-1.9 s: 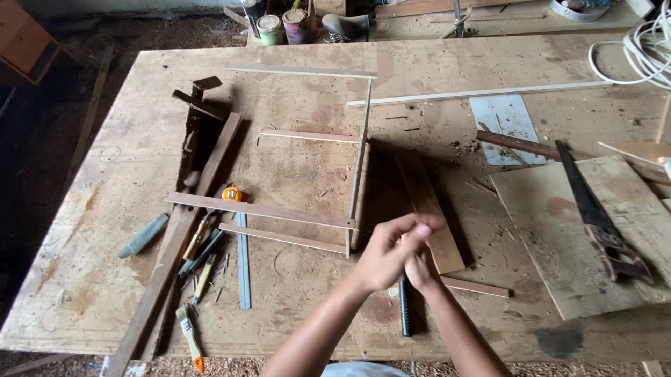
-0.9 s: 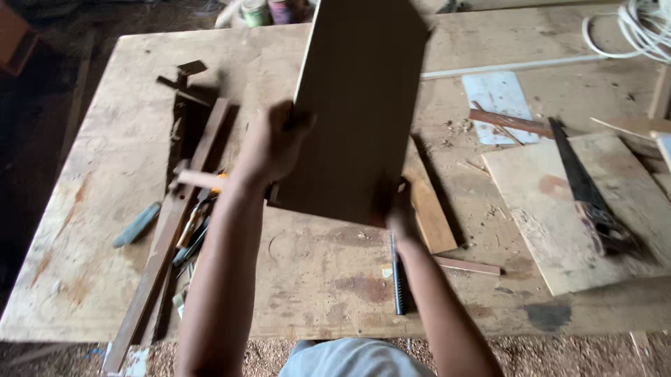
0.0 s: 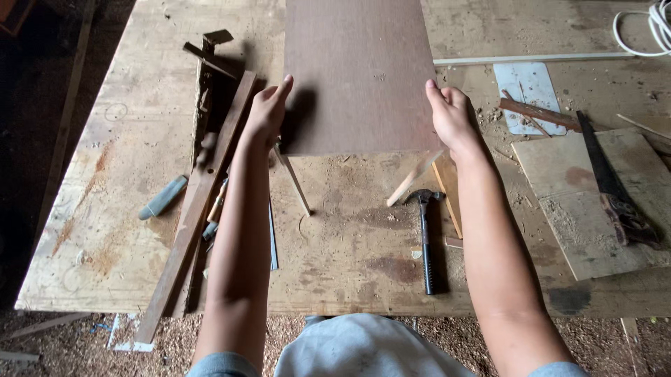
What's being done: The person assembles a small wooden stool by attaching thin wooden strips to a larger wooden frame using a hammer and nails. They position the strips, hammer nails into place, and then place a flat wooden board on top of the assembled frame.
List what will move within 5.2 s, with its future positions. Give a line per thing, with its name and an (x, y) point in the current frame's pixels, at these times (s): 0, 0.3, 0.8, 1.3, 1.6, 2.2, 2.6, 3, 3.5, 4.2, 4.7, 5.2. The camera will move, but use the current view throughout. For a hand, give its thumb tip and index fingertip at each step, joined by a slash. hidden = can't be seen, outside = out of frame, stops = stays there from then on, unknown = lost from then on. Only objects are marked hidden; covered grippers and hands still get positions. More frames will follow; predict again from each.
small wooden stool with plywood top and thin legs: (359, 73) (367, 74) (361, 90) (368, 92) (368, 88) (371, 77) (371, 81) (380, 77) (380, 77) (380, 77) (380, 77) (385, 74)
left hand: (291, 76)/(288, 80) (342, 135)/(346, 131) (419, 171)/(415, 171) (426, 154)/(438, 168) (425, 153)/(438, 165) (431, 156)/(439, 178) (430, 178)/(432, 187) (357, 194)/(377, 189) (361, 185)/(368, 174) (368, 209)/(372, 206) (404, 199)/(403, 194) (426, 166)/(425, 165)
right hand: (434, 78)/(438, 102) (479, 130)/(461, 129) (408, 196)/(410, 191) (410, 194)/(413, 184) (411, 199)/(415, 191) (411, 189)/(417, 176) (414, 198)/(419, 185) (397, 222)/(386, 198) (409, 205)/(388, 168) (407, 218)/(411, 214) (409, 201)/(414, 201) (410, 201)/(414, 199)

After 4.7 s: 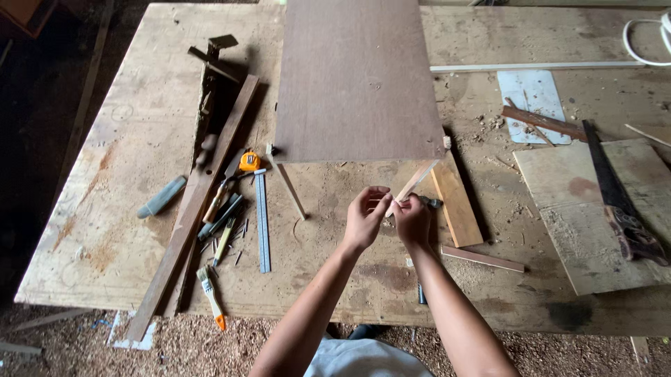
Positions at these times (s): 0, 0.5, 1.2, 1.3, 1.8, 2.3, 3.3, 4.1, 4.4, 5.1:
small wooden stool with plywood top and thin legs: (359, 73) (359, 66) (361, 67) (363, 68) (355, 68) (357, 70) (389, 173) stops
left hand: (387, 197)/(387, 192) (407, 163)/(408, 163) (413, 149)/(420, 161) (417, 150)/(421, 163) (422, 146)/(415, 149) (429, 156)/(428, 161) (486, 368)/(509, 332) (565, 355)/(589, 368) outside outside
right hand: (396, 200)/(402, 200) (398, 200)/(402, 198) (396, 201)/(407, 193) (398, 198)/(410, 188) (427, 176)/(458, 142) (428, 172)/(430, 160) (510, 338)/(464, 296) outside/(593, 372) outside outside

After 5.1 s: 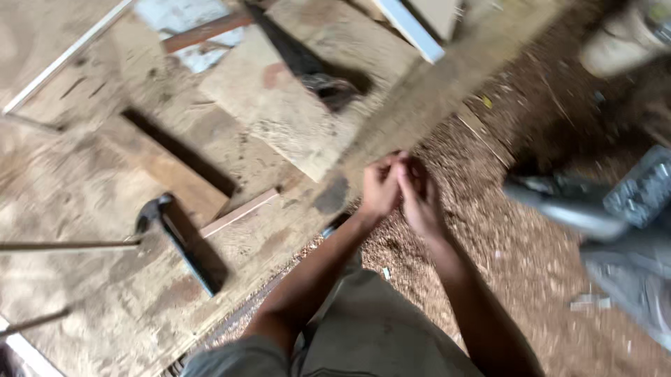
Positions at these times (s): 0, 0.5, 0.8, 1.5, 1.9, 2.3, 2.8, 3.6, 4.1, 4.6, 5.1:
short white-faced wooden slat: (407, 25) (407, 25) (395, 32) (363, 77) (368, 89) (349, 111) stops
long thin pale wooden strip: (73, 50) (73, 50) (73, 50) (73, 50) (73, 50) (73, 50) (73, 50) (73, 50) outside outside outside
left hand: (403, 164)/(412, 176) (402, 121)/(406, 123) (398, 112)/(401, 122) (420, 101)/(420, 107) (423, 98)/(422, 104) (417, 95)/(418, 100) (348, 79)/(358, 93) (214, 28)/(224, 41) (177, 13)/(177, 21) outside/(189, 2) outside
right hand: (407, 173)/(396, 168) (414, 119)/(407, 114) (409, 85)/(422, 61) (392, 96)/(401, 86) (397, 92)/(408, 88) (404, 98)/(412, 99) (359, 80)/(355, 82) (226, 33)/(223, 32) (195, 23)/(188, 15) (230, 10)/(224, 0) outside

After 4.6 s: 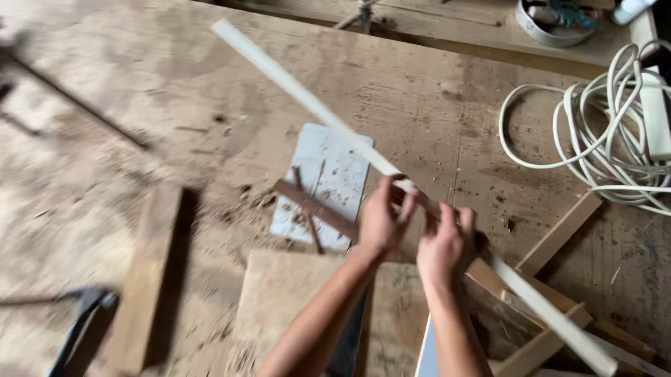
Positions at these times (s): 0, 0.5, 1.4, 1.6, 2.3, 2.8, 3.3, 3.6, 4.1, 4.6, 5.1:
long thin pale wooden strip: (393, 176) outside outside outside outside outside outside outside outside (5, 302) (72, 320)
left hand: (415, 195)/(405, 180) outside outside outside (83, 315)/(98, 303) outside outside outside outside (16, 285)/(22, 279) (58, 292)/(66, 287)
right hand: (431, 221)/(439, 210) outside outside outside outside outside (57, 279)/(58, 270) (30, 288)/(34, 277) (37, 283)/(39, 273) (86, 322)/(97, 329) (133, 319)/(149, 323)

